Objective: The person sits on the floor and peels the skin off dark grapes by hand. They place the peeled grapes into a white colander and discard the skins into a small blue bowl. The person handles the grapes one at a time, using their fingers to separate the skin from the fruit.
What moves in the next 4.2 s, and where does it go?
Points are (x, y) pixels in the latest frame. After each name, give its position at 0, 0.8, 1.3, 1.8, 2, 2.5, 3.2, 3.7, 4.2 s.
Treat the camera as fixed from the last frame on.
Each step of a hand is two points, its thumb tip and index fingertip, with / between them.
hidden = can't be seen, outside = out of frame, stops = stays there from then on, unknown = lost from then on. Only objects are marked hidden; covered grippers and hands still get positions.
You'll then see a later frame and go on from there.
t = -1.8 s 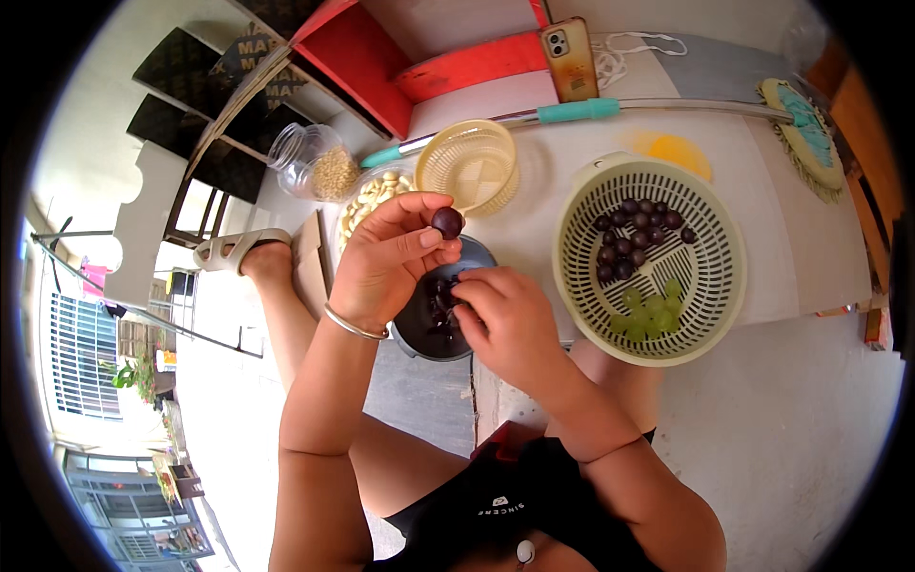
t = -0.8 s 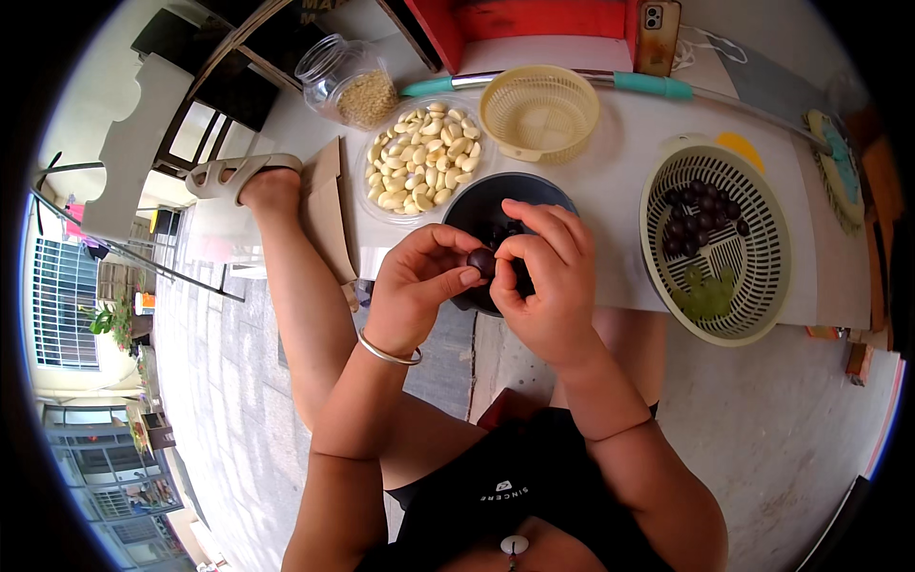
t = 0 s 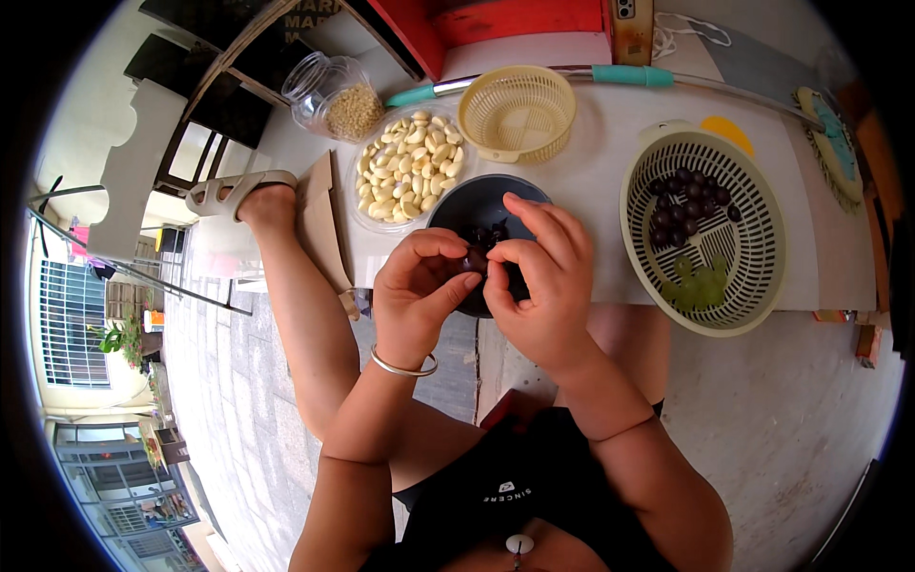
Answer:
dark grape: (473, 262) (470, 263) (460, 256) (473, 269) (468, 271) (462, 260) (458, 269) (446, 249) (466, 266)
left hand: (474, 282)/(457, 250) (470, 286)/(453, 251) (461, 278)/(438, 247) (473, 288)/(451, 276) (461, 288)/(440, 258) (465, 281)/(439, 253) (463, 284)/(445, 244) (438, 267)/(433, 236) (466, 282)/(440, 260)
right hand: (501, 262)/(505, 256) (498, 265)/(500, 256) (499, 263)/(507, 251) (497, 270)/(501, 262) (499, 271)/(505, 264) (488, 275)/(495, 263) (490, 279)/(494, 272) (507, 264)/(512, 250) (490, 270)/(497, 263)

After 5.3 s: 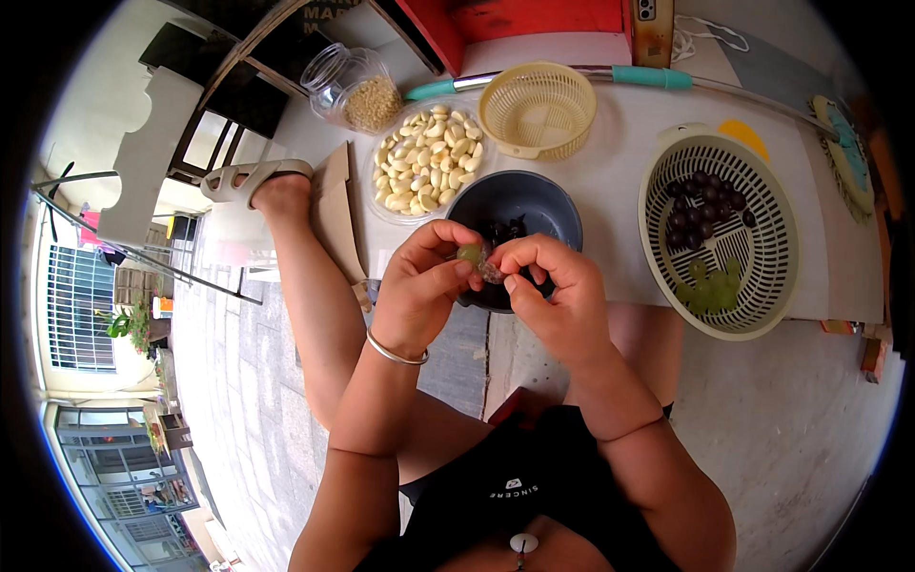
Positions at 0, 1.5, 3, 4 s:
left hand: (462, 264)/(469, 238) (682, 226)/(690, 216) (481, 272)/(471, 232) (487, 279)/(481, 248)
right hand: (510, 280)/(506, 270) (479, 257)/(491, 234) (504, 251)/(507, 246) (508, 259)/(514, 260)

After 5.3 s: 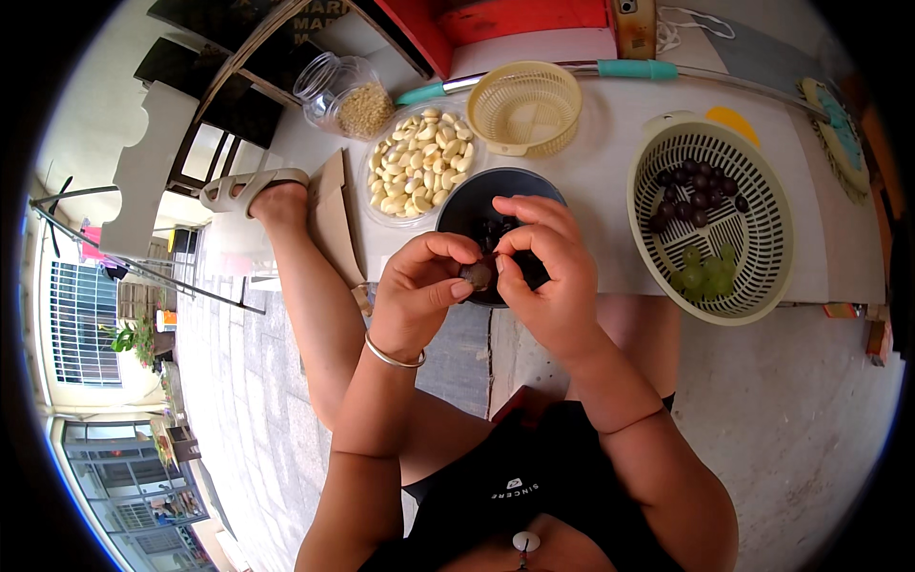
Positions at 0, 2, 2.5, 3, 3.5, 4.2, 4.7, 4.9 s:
dark grape: (476, 275) (477, 262) (481, 263) (456, 264) (471, 269) (470, 269) (466, 264) (465, 264)
left hand: (465, 289)/(464, 252) (468, 271)/(461, 242) (475, 277)/(468, 245) (447, 272)/(454, 245) (470, 283)/(463, 249) (472, 283)/(456, 252) (471, 274)/(456, 237) (465, 279)/(457, 243)
right hand: (504, 258)/(508, 251) (500, 268)/(507, 260) (503, 263)/(511, 258) (511, 261)/(517, 250) (503, 265)/(497, 254) (494, 273)/(503, 258) (497, 276)/(498, 266) (498, 283)/(498, 272)

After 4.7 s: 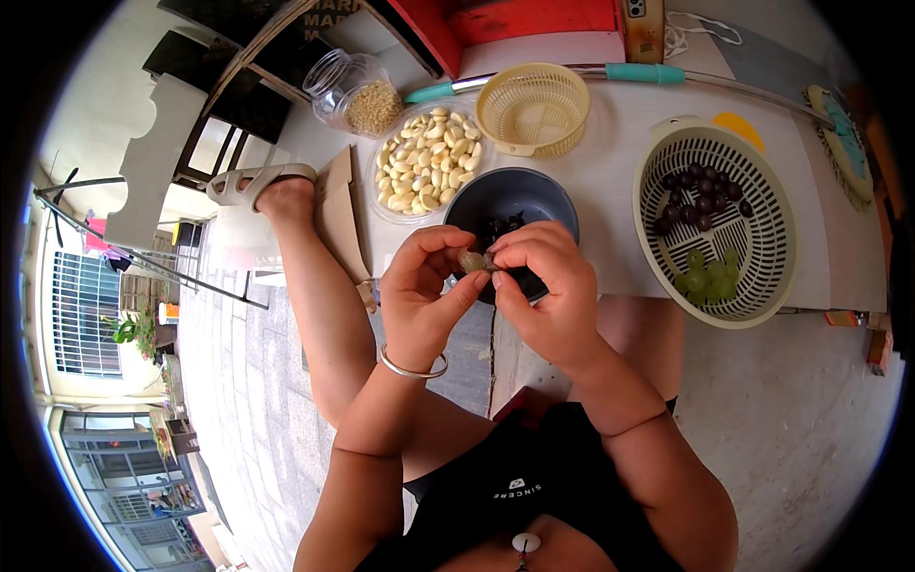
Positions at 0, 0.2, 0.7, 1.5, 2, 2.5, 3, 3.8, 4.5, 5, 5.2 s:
dark grape: (473, 262) (472, 261) (468, 263) (490, 214) (600, 246) (671, 271) stops
dark grape: hidden hidden hidden hidden hidden hidden (610, 164) (468, 250) (467, 266) (476, 258) (483, 265)
left hand: (477, 271)/(464, 235) (472, 276)/(465, 241) (475, 275)/(474, 244) (488, 226)/(500, 191) (659, 269)/(673, 264) (704, 204)/(708, 190) (603, 183)/(613, 144) (467, 268)/(461, 234) (461, 286)/(462, 250) (477, 276)/(466, 253) (485, 286)/(471, 263)
right hand: (503, 274)/(505, 264) (505, 281)/(505, 270) (506, 280)/(504, 271) (490, 261)/(498, 256) (473, 270)/(483, 256) (480, 257)/(490, 235) (501, 252)/(501, 249) (488, 251)/(492, 245) (525, 249)/(526, 243) (500, 261)/(505, 254) (506, 260)/(511, 256)

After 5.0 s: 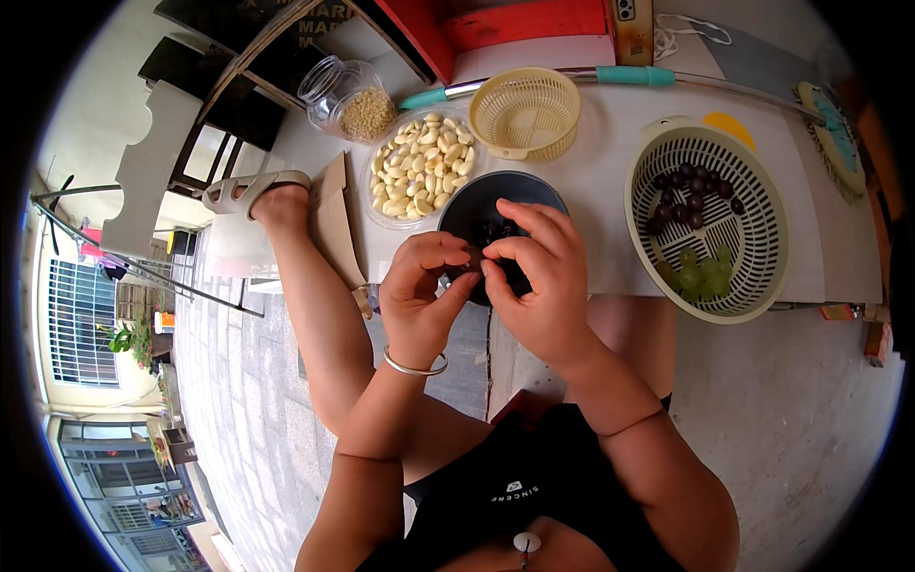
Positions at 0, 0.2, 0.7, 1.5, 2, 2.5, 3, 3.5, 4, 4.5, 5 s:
dark grape: (470, 260) (478, 268) (467, 259) (463, 260) (474, 267) (469, 262) (464, 265) (465, 252) (604, 215) hidden hidden
left hand: (472, 279)/(461, 255) (480, 288)/(466, 266) (469, 281)/(448, 259) (454, 277)/(447, 244) (473, 286)/(451, 265) (473, 279)/(456, 250) (447, 272)/(458, 243) (455, 253)/(462, 234) (598, 230)/(611, 204) (676, 231)/(690, 222) (669, 212)/(680, 190)
right hand: (494, 263)/(500, 256) (501, 262)/(505, 258) (492, 268)/(500, 257) (502, 262)/(509, 255) (491, 272)/(500, 264) (492, 275)/(497, 269) (498, 271)/(506, 264) (506, 263)/(513, 257) (480, 249)/(486, 217) (481, 254)/(493, 240) (484, 250)/(491, 227)

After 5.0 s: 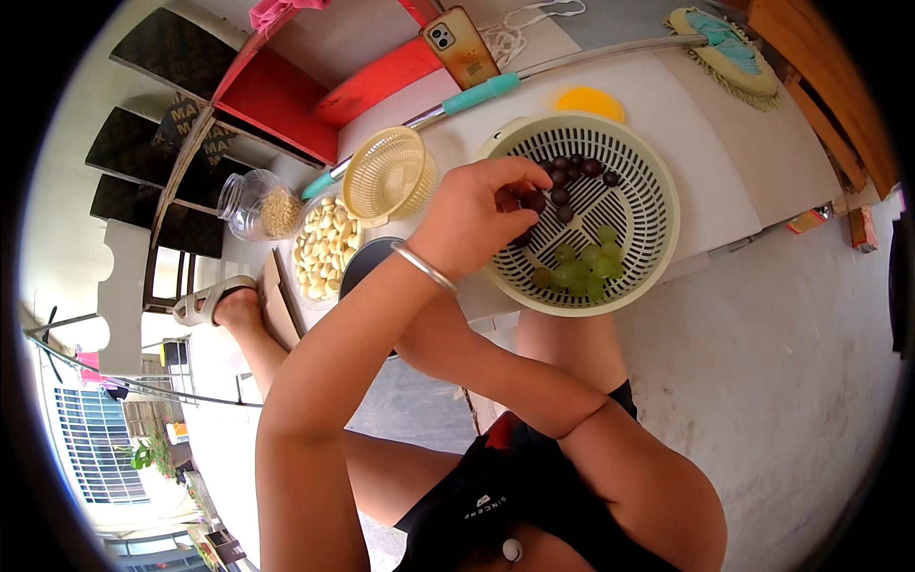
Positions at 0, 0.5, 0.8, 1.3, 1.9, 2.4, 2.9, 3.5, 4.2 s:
dark grape: (532, 202) (352, 309) (359, 319) (369, 328) (364, 329) stops
left hand: (525, 221)/(532, 195) (355, 323)/(345, 290) (368, 331)/(354, 303) (367, 339)/(365, 311) (373, 343)/(352, 322) (358, 352)/(350, 323) (375, 345)/(349, 332) (353, 349)/(346, 318) (370, 347)/(350, 334)
right hand: (373, 313)/(374, 292) (382, 306)/(377, 297) (373, 318)/(367, 310) (385, 312)/(379, 308) (383, 323)/(378, 319) (391, 315)/(389, 310) (382, 327)/(382, 320) (390, 316)/(389, 310) (385, 331)/(385, 326)

